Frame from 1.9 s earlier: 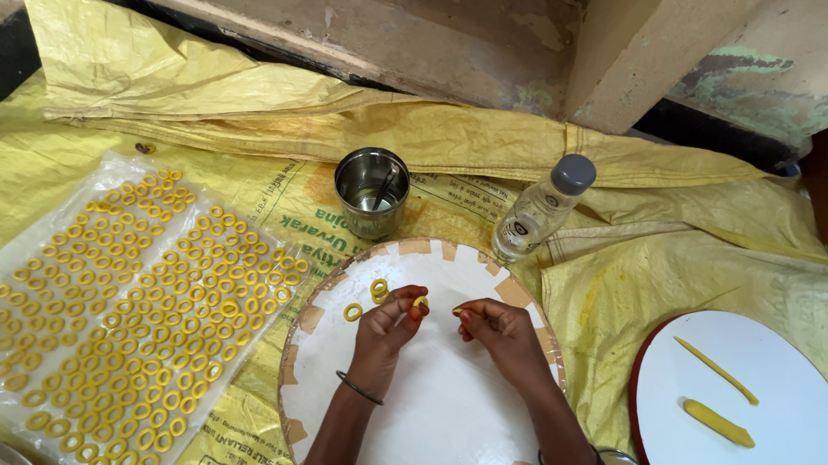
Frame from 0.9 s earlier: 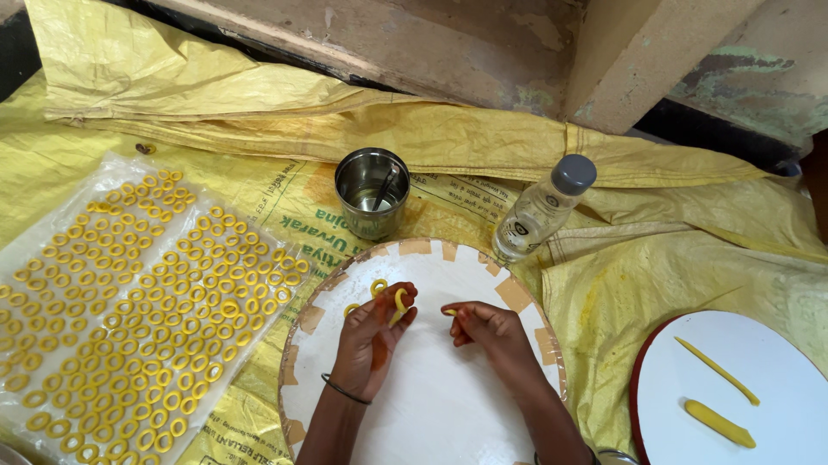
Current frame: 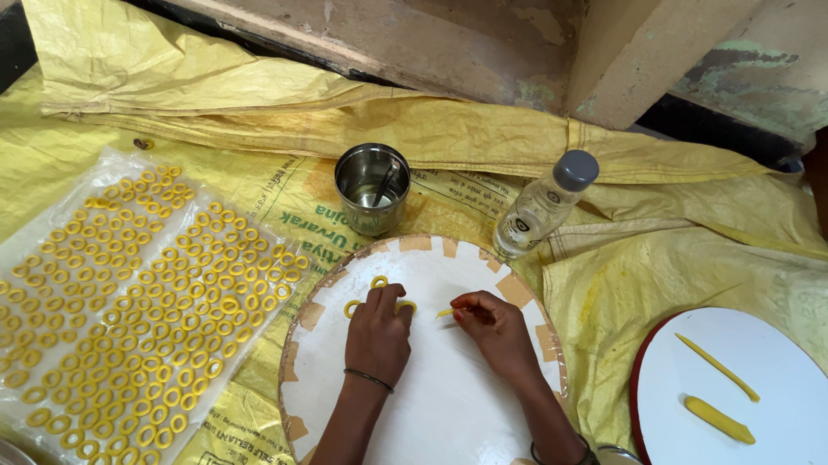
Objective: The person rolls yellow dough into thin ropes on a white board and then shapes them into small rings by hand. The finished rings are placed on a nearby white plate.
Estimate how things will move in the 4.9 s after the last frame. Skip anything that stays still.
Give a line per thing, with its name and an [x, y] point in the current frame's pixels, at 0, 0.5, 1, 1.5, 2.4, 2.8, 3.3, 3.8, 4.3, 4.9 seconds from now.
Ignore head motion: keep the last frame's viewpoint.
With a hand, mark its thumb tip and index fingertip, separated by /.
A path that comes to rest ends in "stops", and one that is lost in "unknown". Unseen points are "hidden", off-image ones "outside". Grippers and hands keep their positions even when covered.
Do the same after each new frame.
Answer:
round white plate with red rim: [735, 400] [735, 400] [735, 400] [735, 400] [735, 400] [735, 400] [735, 400] [735, 400] [704, 412] [695, 420]
small yellow dough scrap: [445, 313] [447, 332] [451, 329] hidden hidden hidden [446, 408] stops
left hand: [401, 319]/[404, 318] [400, 311]/[405, 295] [399, 316]/[388, 279] [401, 315]/[387, 276] [385, 306]/[366, 278] [401, 332]/[379, 289] [412, 325]/[387, 280] [396, 320]/[378, 283] [596, 405]/[595, 364] [586, 377]/[571, 357]
right hand: [456, 314]/[453, 308] [455, 327]/[453, 319] [443, 265]/[455, 230] [442, 335]/[448, 290] [487, 376]/[477, 362] [462, 344]/[450, 334] [457, 317]/[455, 307] [472, 282]/[473, 266] [781, 446]/outside outside

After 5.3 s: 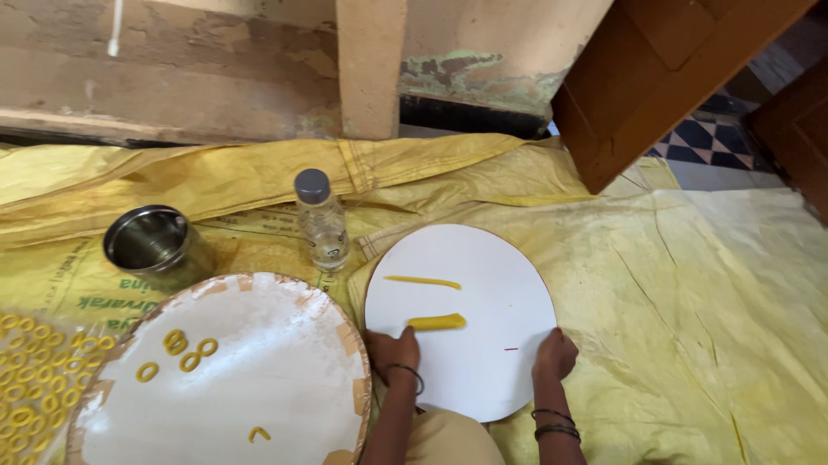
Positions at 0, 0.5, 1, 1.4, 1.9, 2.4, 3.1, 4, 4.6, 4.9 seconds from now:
thin yellow dough rope: [423, 280] [423, 280] [423, 280] [423, 280] [423, 280] [423, 280] [423, 280] [423, 292] [429, 294] [440, 316]
yellow dough ring: [207, 347] [207, 347] [207, 347] [212, 346] [264, 331] [235, 346] [404, 282] [403, 283] [395, 271] [395, 271]
left hand: [413, 318]/[367, 320] [421, 345]/[412, 329] [230, 355]/[211, 338] [204, 347]/[195, 334] [207, 346]/[196, 332] [204, 352]/[196, 339] [183, 358]/[174, 344] [188, 352]/[179, 340] [188, 354]/[177, 341] [176, 355]/[165, 344]
right hand: [562, 319]/[553, 329] [503, 290]/[511, 281] [335, 313]/[334, 305] [252, 342]/[250, 331] [299, 335]/[297, 328] [279, 352]/[277, 341] [427, 288]/[430, 280] [427, 282]/[429, 278] [434, 301]/[438, 288] [451, 313]/[453, 308]

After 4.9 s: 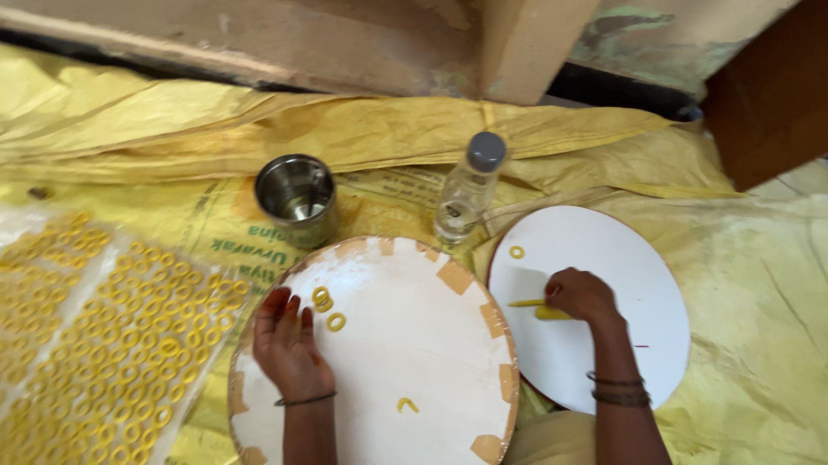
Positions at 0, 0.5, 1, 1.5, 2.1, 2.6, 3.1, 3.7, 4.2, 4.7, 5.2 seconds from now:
yellow dough ring: [335, 322] [335, 322] [346, 319] [362, 321] [502, 236] [517, 239] stops
yellow dough ring: [320, 294] [320, 294] [320, 294] [320, 294] [320, 294] [320, 294] [320, 294] [320, 294] [320, 294] [329, 299] [372, 292]
yellow dough ring: [323, 304] [323, 304] [323, 304] [323, 304] [323, 304] [323, 304] [323, 304] [323, 304] [323, 304] [330, 305] [373, 298]
left hand: [290, 307]/[279, 294] [341, 321]/[328, 324] [340, 319]/[329, 307] [359, 324]/[354, 321] [388, 314]/[381, 298] [375, 313]/[370, 297] [368, 308]/[362, 294] [303, 304]/[297, 290] [331, 306]/[320, 288] [337, 309]/[328, 292] [366, 296]/[370, 285]
right hand: [544, 299]/[546, 294] [448, 304]/[446, 296] [408, 326]/[403, 316] [404, 330]/[398, 315] [506, 238]/[504, 228] [518, 233]/[520, 226] [508, 255]/[521, 240] [527, 242]/[531, 228] [512, 261]/[506, 245] [452, 286]/[447, 276] [416, 306]/[403, 294]

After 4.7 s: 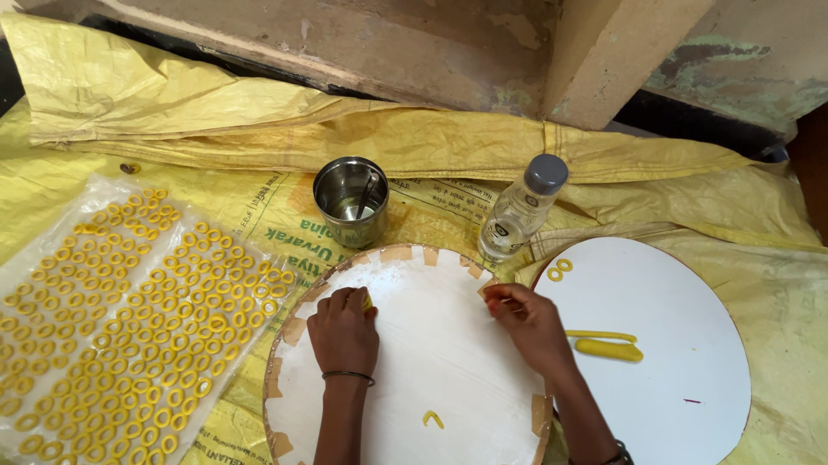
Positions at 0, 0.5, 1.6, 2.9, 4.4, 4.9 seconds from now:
yellow dough ring: [367, 300] [409, 298] [445, 326] [574, 256] stops
yellow dough ring: [369, 306] [411, 305] [443, 334] [441, 333] [586, 252] [586, 249]
left hand: [372, 310]/[366, 293] [401, 302]/[407, 291] [443, 348]/[432, 302] [433, 326]/[425, 296] [398, 312]/[395, 290] [310, 325]/[305, 303]
right hand: [489, 304]/[485, 293] [450, 319]/[439, 305] [444, 335]/[439, 323] [523, 271]/[521, 256] [590, 250]/[593, 241] [590, 254]/[593, 239]

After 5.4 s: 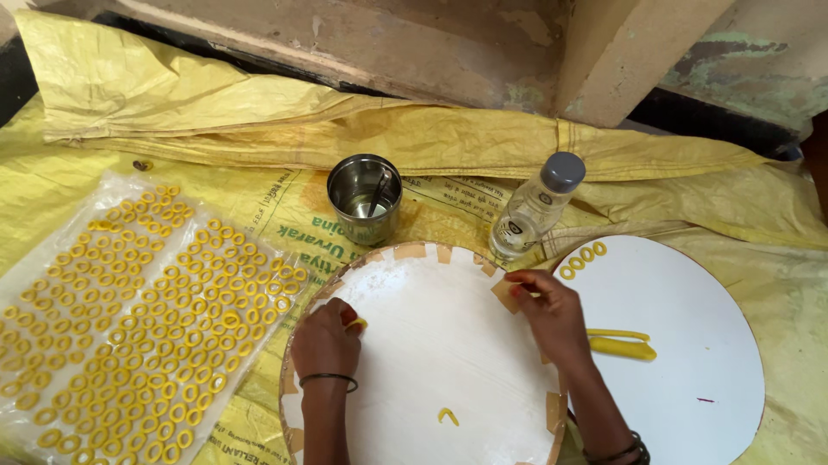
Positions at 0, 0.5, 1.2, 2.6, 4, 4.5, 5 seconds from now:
thin yellow dough rope: [607, 332] [607, 332] [607, 332] [605, 333] [388, 393] [387, 388] [393, 377]
yellow dough ring: [357, 323] [443, 319] [565, 253] [610, 242] stops
left hand: [358, 324]/[349, 319] [437, 327]/[432, 307] [419, 321]/[414, 299] [400, 308]/[396, 289] [393, 302]/[379, 276] [384, 295]/[370, 270] [385, 298]/[370, 272]
right hand: [514, 290]/[507, 278] [450, 326]/[444, 314] [564, 256]/[563, 248] [570, 307]/[569, 300] [424, 334]/[444, 291] [422, 338]/[442, 293] [425, 321]/[435, 279]

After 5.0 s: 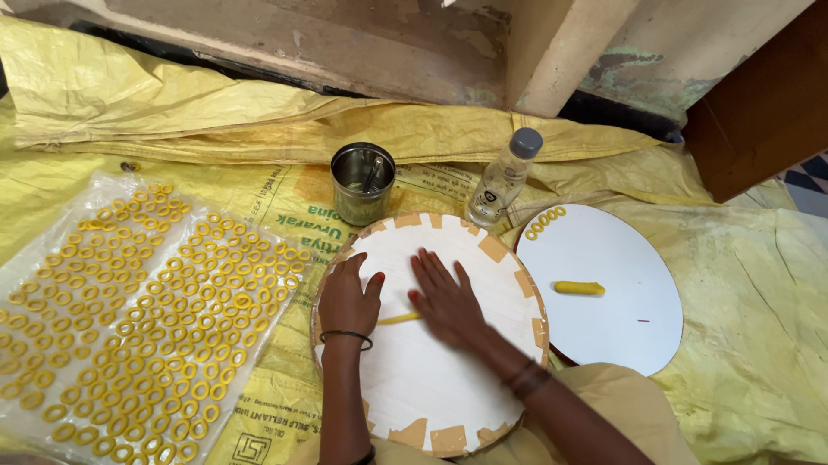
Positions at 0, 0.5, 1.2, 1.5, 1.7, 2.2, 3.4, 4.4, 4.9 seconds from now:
thin yellow dough rope: [414, 316] [424, 307] [411, 282] [410, 312] [416, 340] [409, 274] [418, 299] [428, 296] [443, 325]
left hand: [380, 275]/[363, 255] [396, 317]/[394, 307] [378, 282]/[370, 267] [376, 278]/[364, 261] [371, 276]/[353, 257] [370, 278]/[349, 260] [371, 279]/[342, 261] [379, 287]/[341, 263] [381, 286]/[345, 261]
right hand: [414, 295]/[418, 260] [455, 311]/[453, 302] [400, 250]/[409, 219] [403, 315]/[417, 271] [413, 374]/[428, 323] [400, 241]/[417, 208] [420, 282]/[432, 244] [433, 277]/[442, 240] [454, 322]/[465, 283]

